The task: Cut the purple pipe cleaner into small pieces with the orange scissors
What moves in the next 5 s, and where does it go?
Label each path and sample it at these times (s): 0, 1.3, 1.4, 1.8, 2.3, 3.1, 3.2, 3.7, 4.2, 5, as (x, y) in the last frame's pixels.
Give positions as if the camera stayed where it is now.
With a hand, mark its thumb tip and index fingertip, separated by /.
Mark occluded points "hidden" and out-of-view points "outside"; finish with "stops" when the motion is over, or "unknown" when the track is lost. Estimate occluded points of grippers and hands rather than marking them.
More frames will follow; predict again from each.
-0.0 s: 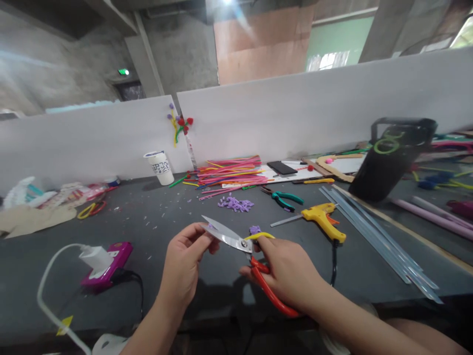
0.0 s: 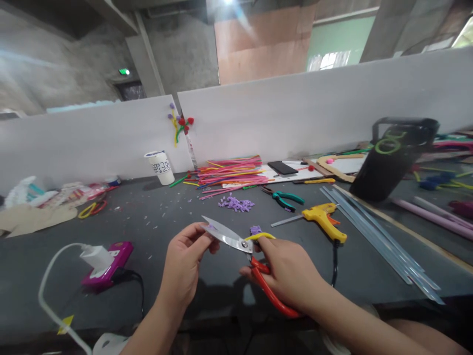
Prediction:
orange-handled scissors: (248, 248) (243, 248) (244, 247) (254, 225) (254, 231) (248, 229) (250, 227) (249, 247) stops
small purple pipe cleaner piece: (210, 228) (204, 227) (205, 228) (240, 250) (246, 254) (227, 238) (225, 236) (213, 227) (210, 226) (208, 226)
left hand: (214, 231)/(216, 233) (208, 231)/(209, 231) (208, 231)/(208, 231) (241, 253)/(243, 256) (247, 253)/(250, 258) (243, 258)/(250, 260) (242, 254)/(246, 255) (215, 231)/(214, 232) (214, 230)/(214, 230) (211, 229)/(209, 230)
right hand: (245, 265)/(258, 255) (240, 266)/(259, 264) (240, 264)/(259, 265) (242, 244)/(243, 247) (248, 250)/(250, 252) (248, 250)/(251, 252) (247, 245)/(255, 250) (243, 265)/(257, 257) (244, 264)/(258, 260) (242, 261)/(261, 264)

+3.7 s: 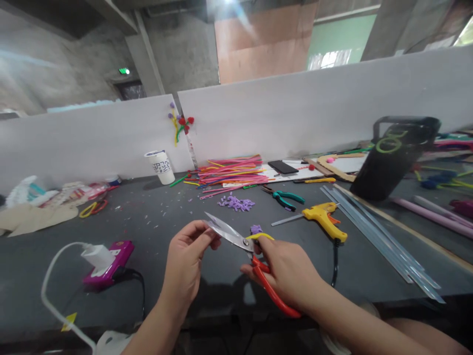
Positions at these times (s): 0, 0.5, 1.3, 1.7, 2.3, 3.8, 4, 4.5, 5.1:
orange-handled scissors: (249, 246) (247, 248) (249, 245) (257, 222) (250, 229) (249, 248) stops
small purple pipe cleaner piece: (214, 226) (210, 225) (208, 225) (240, 246) hidden (213, 229) (212, 229) (211, 227) (209, 226)
left hand: (215, 230)/(214, 231) (214, 229)/(214, 229) (212, 228)/(210, 229) (242, 250)/(242, 253) (245, 260)/(252, 259) (214, 238)/(213, 236) (214, 236)/(214, 233) (211, 237)/(211, 234) (212, 238)/(214, 238)
right hand: (243, 264)/(258, 256) (244, 262)/(258, 259) (243, 260)/(262, 263) (245, 240)/(245, 245) (252, 252)/(253, 252) (248, 266)/(258, 256) (246, 265)/(259, 256) (243, 268)/(258, 254) (246, 265)/(259, 256)

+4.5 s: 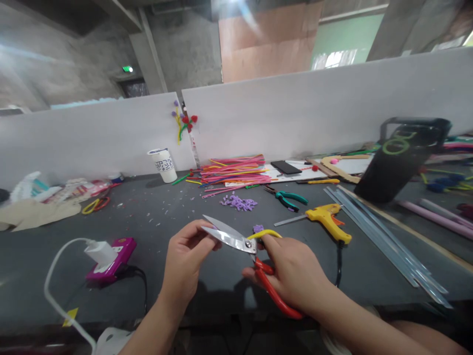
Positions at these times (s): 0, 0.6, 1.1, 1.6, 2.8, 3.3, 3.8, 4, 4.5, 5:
orange-handled scissors: (251, 248) (251, 248) (251, 248) (255, 242) (261, 229) (265, 220) (262, 226) (263, 225) (259, 226) (258, 226)
small purple pipe cleaner piece: (215, 226) (213, 225) (213, 226) (214, 229) (251, 253) (245, 247) (250, 249) (249, 249) (248, 248) (243, 245)
left hand: (215, 236)/(216, 233) (216, 237)/(218, 237) (216, 236)/(216, 234) (217, 234)/(216, 235) (247, 262)/(248, 263) (249, 249)/(247, 252) (251, 246)/(259, 257) (252, 251)/(253, 253) (247, 251)/(249, 250) (245, 245)/(245, 246)
right hand: (247, 268)/(261, 254) (249, 265)/(262, 256) (249, 264)/(263, 259) (249, 256)/(265, 260) (254, 250)/(256, 248) (254, 238)/(253, 240) (254, 246)/(254, 249) (252, 244)/(252, 247) (256, 247)/(254, 246) (248, 245)/(255, 247)

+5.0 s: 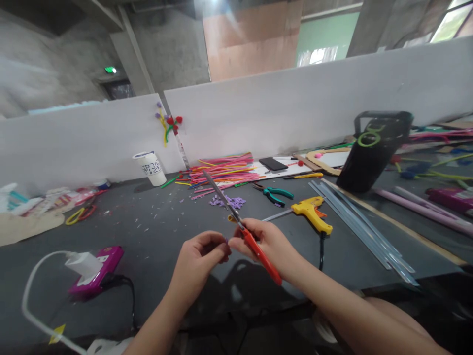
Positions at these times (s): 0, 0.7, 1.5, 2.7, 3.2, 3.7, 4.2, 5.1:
orange-handled scissors: (241, 225) (241, 247) (240, 248) (237, 245) stops
small purple pipe cleaner piece: (228, 245) (201, 229) (198, 228) (194, 226) (191, 226) hidden hidden (191, 227)
left hand: (229, 244)/(230, 246) (201, 235)/(201, 231) (202, 234)/(203, 234) (198, 233)/(198, 232) stops
right hand: (231, 244)/(239, 245) (236, 266)/(249, 255) (235, 264)/(249, 258) (234, 262)/(248, 254) (235, 261)/(251, 255) (234, 261)/(248, 253) (235, 260)/(250, 252) (233, 264)/(250, 253)

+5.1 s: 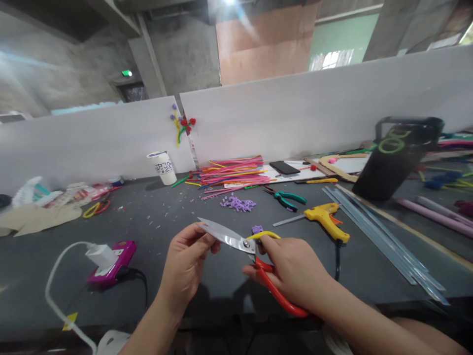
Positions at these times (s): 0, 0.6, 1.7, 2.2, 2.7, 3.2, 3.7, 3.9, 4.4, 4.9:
orange-handled scissors: (250, 248) (249, 249) (257, 228) (259, 227) (249, 245) (245, 245) (246, 244) (245, 244) (257, 225) (254, 227)
small purple pipe cleaner piece: (207, 226) (207, 228) (245, 251) (242, 247) (215, 224) (209, 224) (209, 222) (216, 228) (234, 243) (246, 254)
left hand: (214, 234)/(214, 230) (214, 235)/(213, 232) (253, 255)/(253, 259) (247, 250)/(246, 254) (216, 228)/(217, 229) (213, 228)/(214, 228) (212, 228)/(212, 229) (211, 227)/(211, 226) (235, 243)/(235, 243) (247, 246)/(253, 255)
right hand: (246, 266)/(263, 256) (245, 267)/(260, 263) (254, 250)/(251, 249) (251, 245)/(253, 247) (241, 262)/(256, 251) (242, 260)/(255, 253) (243, 259)/(258, 257) (243, 259)/(259, 257) (248, 241)/(252, 246) (256, 253)/(254, 250)

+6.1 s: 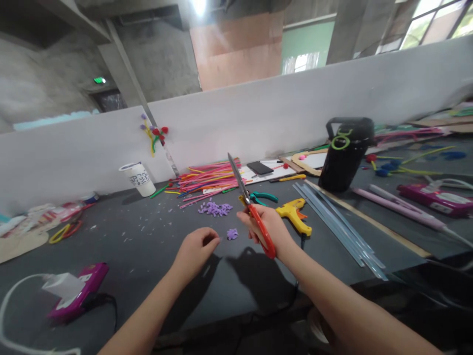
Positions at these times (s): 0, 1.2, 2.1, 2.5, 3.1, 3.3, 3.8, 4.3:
orange-handled scissors: (248, 202) (242, 207) (215, 231) (218, 228) (214, 232) (216, 236) (214, 247) (213, 247)
small purple pipe cleaner piece: hidden (215, 206) (206, 252) (208, 249) (211, 244) (186, 234) (168, 230) (167, 230)
left hand: (220, 239)/(221, 244) (215, 214)/(218, 218) (205, 254)/(205, 242) (197, 250)/(200, 253) (208, 256)/(208, 256) (189, 239)/(187, 239) (168, 235)/(170, 233) (170, 236)/(171, 235)
right hand: (236, 215)/(244, 222) (236, 220)/(241, 225) (208, 251)/(209, 252) (213, 250)/(213, 250) (211, 253)/(218, 252) (207, 260)/(219, 249) (208, 268)/(225, 254) (207, 266)/(225, 255)

